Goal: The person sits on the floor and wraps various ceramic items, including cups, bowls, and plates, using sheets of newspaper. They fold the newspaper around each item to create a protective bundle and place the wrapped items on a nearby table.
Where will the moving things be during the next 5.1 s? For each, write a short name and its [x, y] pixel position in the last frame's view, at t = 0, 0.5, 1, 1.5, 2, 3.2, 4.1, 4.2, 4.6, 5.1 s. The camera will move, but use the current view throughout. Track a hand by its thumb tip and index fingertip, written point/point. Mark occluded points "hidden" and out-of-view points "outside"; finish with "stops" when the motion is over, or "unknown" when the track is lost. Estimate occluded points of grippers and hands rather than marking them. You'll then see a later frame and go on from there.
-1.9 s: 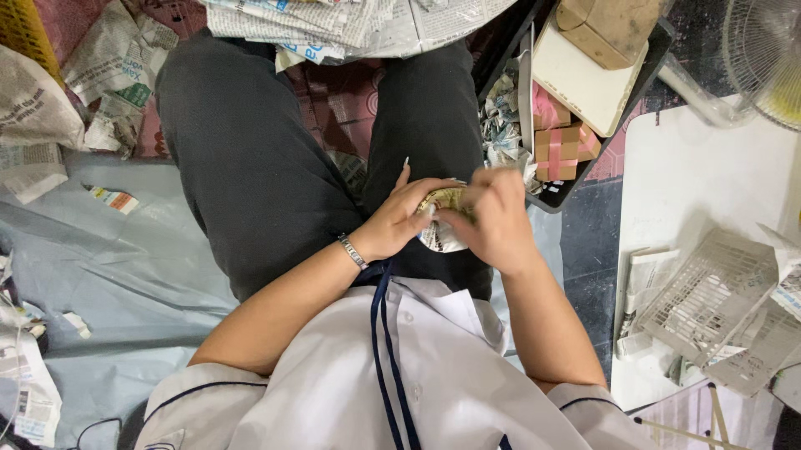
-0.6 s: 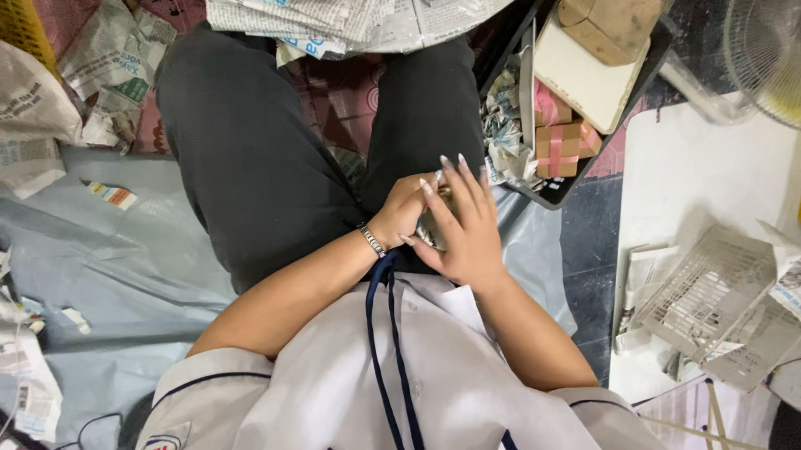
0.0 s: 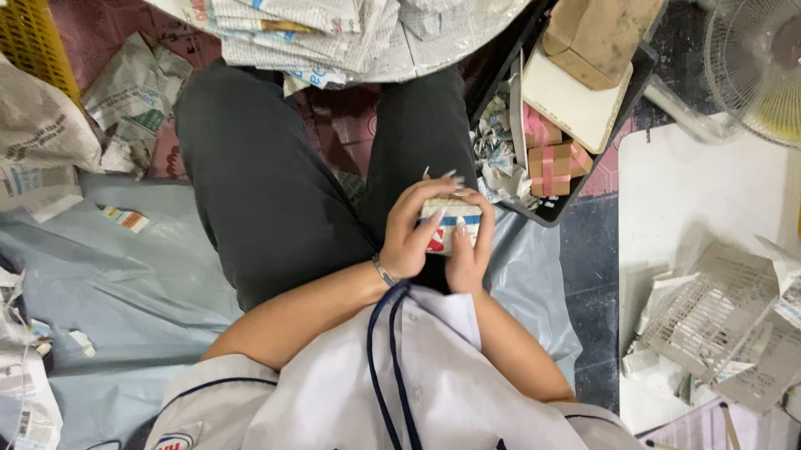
newspaper-wrapped cup with red and blue print: [449, 225] [436, 197] [356, 167] [311, 59] outside outside stops
newspaper sheet: [290, 10] [290, 10] [290, 10] [290, 10] [290, 10] outside [382, 139] [391, 159] [406, 205] [455, 202]
left hand: [442, 216]/[450, 184] [434, 198]/[421, 143] [325, 153]/[357, 123] [246, 137]/[301, 74] [295, 113]/[340, 95] [283, 130]/[321, 110] [350, 171]/[364, 163] [366, 184]/[372, 177] [417, 248]/[406, 238] [412, 231]/[418, 212]
right hand: [458, 226]/[469, 198] [457, 192]/[454, 163] [350, 239]/[341, 148] [321, 113]/[315, 37] outside outside [427, 146]/[440, 105] [422, 180]/[422, 141] [435, 221]/[411, 215] [504, 205]/[488, 205]

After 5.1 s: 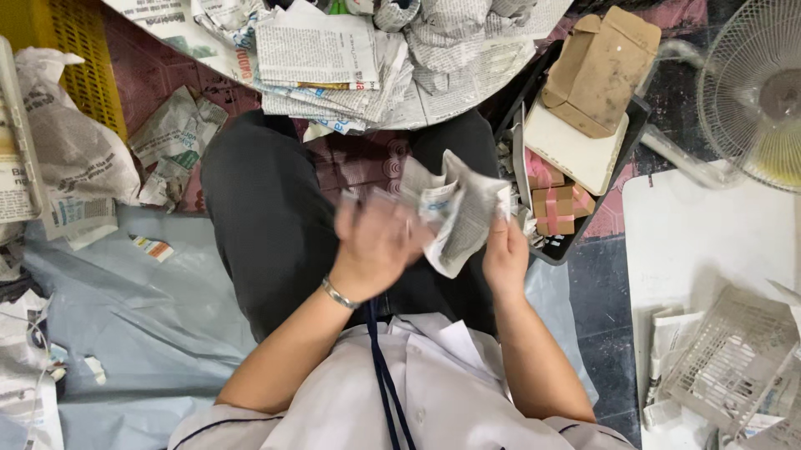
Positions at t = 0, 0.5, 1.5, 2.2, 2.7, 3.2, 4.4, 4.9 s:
newspaper sheet: [456, 212] [454, 213] [443, 234] [457, 210] [464, 210] [464, 209] [450, 223] [421, 184]
small white cup with blue rim: outside outside outside outside outside outside hidden [450, 185]
left hand: [415, 233]/[419, 213] [434, 291]/[437, 264] [483, 260]/[488, 206] [490, 238]/[497, 214] [502, 232]/[501, 219] [495, 237]/[498, 227] [490, 254]/[492, 213] [481, 247]/[480, 190]
right hand: [501, 215]/[487, 217] [531, 207]/[513, 195] [520, 199]/[516, 203] outside outside outside unknown

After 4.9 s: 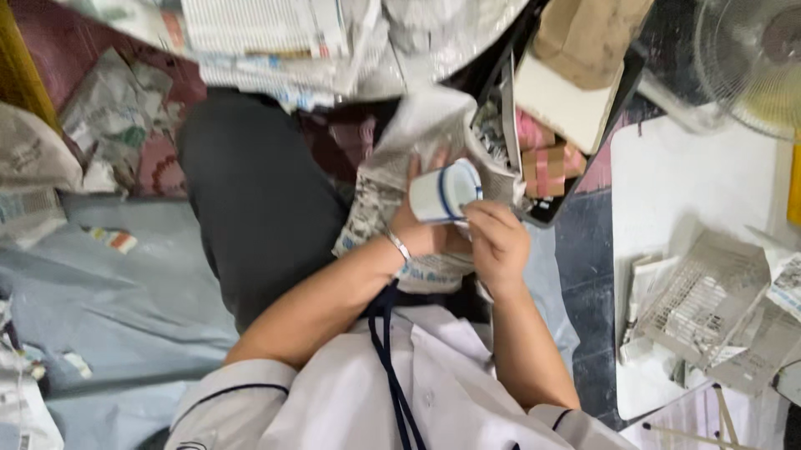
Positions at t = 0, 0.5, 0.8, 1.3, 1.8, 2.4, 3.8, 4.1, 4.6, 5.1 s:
newspaper sheet: [411, 181] [406, 182] [411, 180] [437, 212] [445, 192] [448, 193] [446, 184] [451, 183] [451, 180] [449, 166]
small white cup with blue rim: [446, 193] [426, 237] [415, 213] [420, 226] [444, 224] [453, 230] [465, 217] [468, 208] [470, 216] [474, 213]
left hand: [478, 248]/[475, 184] [418, 278]/[405, 193] [426, 246]/[405, 182] [442, 246]/[428, 189] [441, 255]/[442, 187] [443, 259]/[458, 199] [426, 246]/[440, 195] [401, 298]/[404, 259] [425, 270]/[422, 265] [473, 233]/[469, 221]
right hand: [478, 223]/[472, 212] [449, 263]/[430, 252] [479, 257]/[463, 243] [474, 272]/[474, 259] [469, 261]/[474, 252] [470, 249]/[479, 240] [450, 260]/[459, 242] [450, 255]/[459, 232] [453, 274]/[459, 230] [454, 245]/[461, 234]

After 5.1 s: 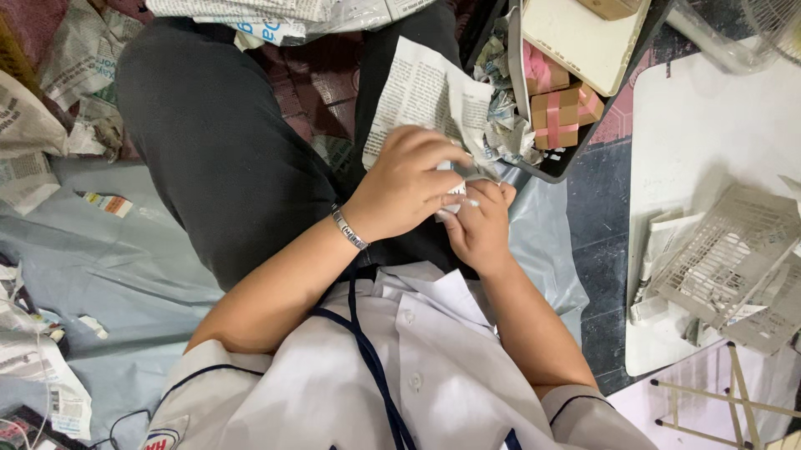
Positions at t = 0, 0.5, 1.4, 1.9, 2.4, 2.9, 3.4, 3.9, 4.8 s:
small white cup with blue rim: [453, 174] [458, 171] [447, 172] [438, 177] [439, 178] [440, 180] [435, 181] [436, 183] [441, 186]
left hand: [453, 198]/[448, 184] [431, 213]/[441, 185] [442, 232]/[423, 200] [436, 223]/[421, 204] [433, 222]/[423, 207] [435, 222]/[424, 207] [427, 229]/[421, 209] [428, 230]/[418, 209] [435, 231]/[424, 210]
right hand: [437, 212]/[445, 200] [442, 211]/[444, 196] [461, 208]/[469, 192] [482, 171]/[470, 139] [478, 184]/[486, 118] [497, 149]/[521, 117] [473, 190]/[467, 171] [470, 206]/[457, 158] [449, 173]/[455, 158]

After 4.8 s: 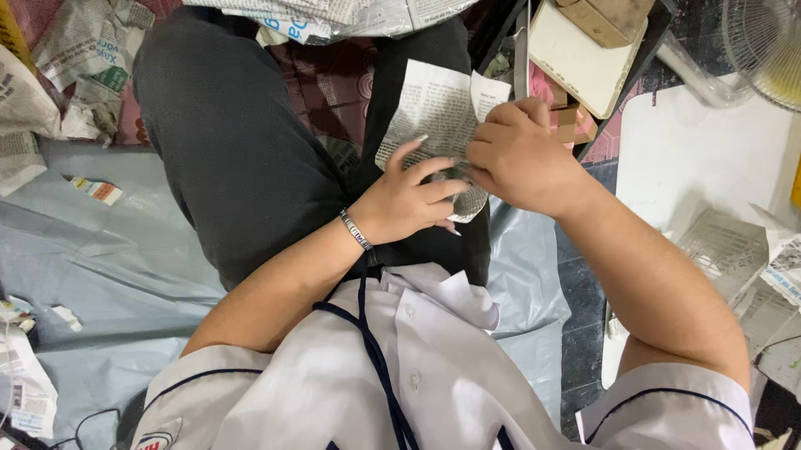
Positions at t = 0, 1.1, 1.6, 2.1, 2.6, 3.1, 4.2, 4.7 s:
newspaper sheet: [438, 131] [444, 135] [438, 144] [440, 151] [435, 154] [433, 154] [438, 152] [432, 148]
left hand: [449, 230]/[440, 210] [450, 219]/[442, 205] [451, 216]/[440, 204] [447, 215]/[438, 202] [452, 213]/[461, 167] [442, 209]/[464, 151] [433, 218]/[470, 163] [449, 235]/[450, 146]
right hand: [469, 174]/[476, 160] [502, 171]/[480, 153] [475, 168]/[469, 143] [489, 169]/[469, 174] [466, 176]/[471, 113] [458, 174]/[496, 114] [473, 197]/[487, 155] [459, 184]/[473, 127]

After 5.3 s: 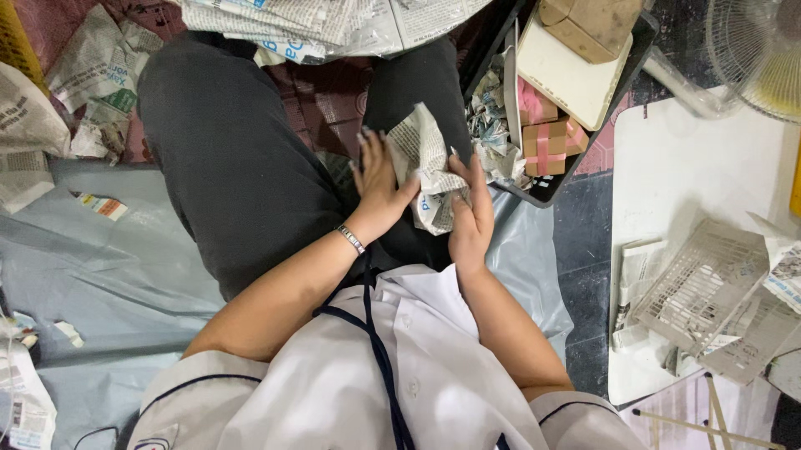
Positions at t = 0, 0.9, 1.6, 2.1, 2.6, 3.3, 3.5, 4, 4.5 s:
newspaper sheet: [428, 172] [428, 176] [441, 203] [447, 211] [424, 217] [404, 268] [402, 266] [400, 253] [399, 260]
left hand: [420, 174]/[383, 133] [438, 201]/[434, 159] [439, 207]/[448, 181] [451, 221]/[446, 207] [423, 171]/[426, 189] [437, 245]/[456, 208] [438, 243]/[456, 205] [414, 230]/[441, 199] [415, 297]/[424, 221]
right hand: [456, 200]/[475, 157] [455, 204]/[481, 162] [455, 196]/[475, 156] [458, 205]/[472, 137] [433, 213]/[457, 194] [399, 283]/[396, 252] [394, 282]/[395, 252] [397, 273]/[403, 264] [399, 262]/[404, 266]

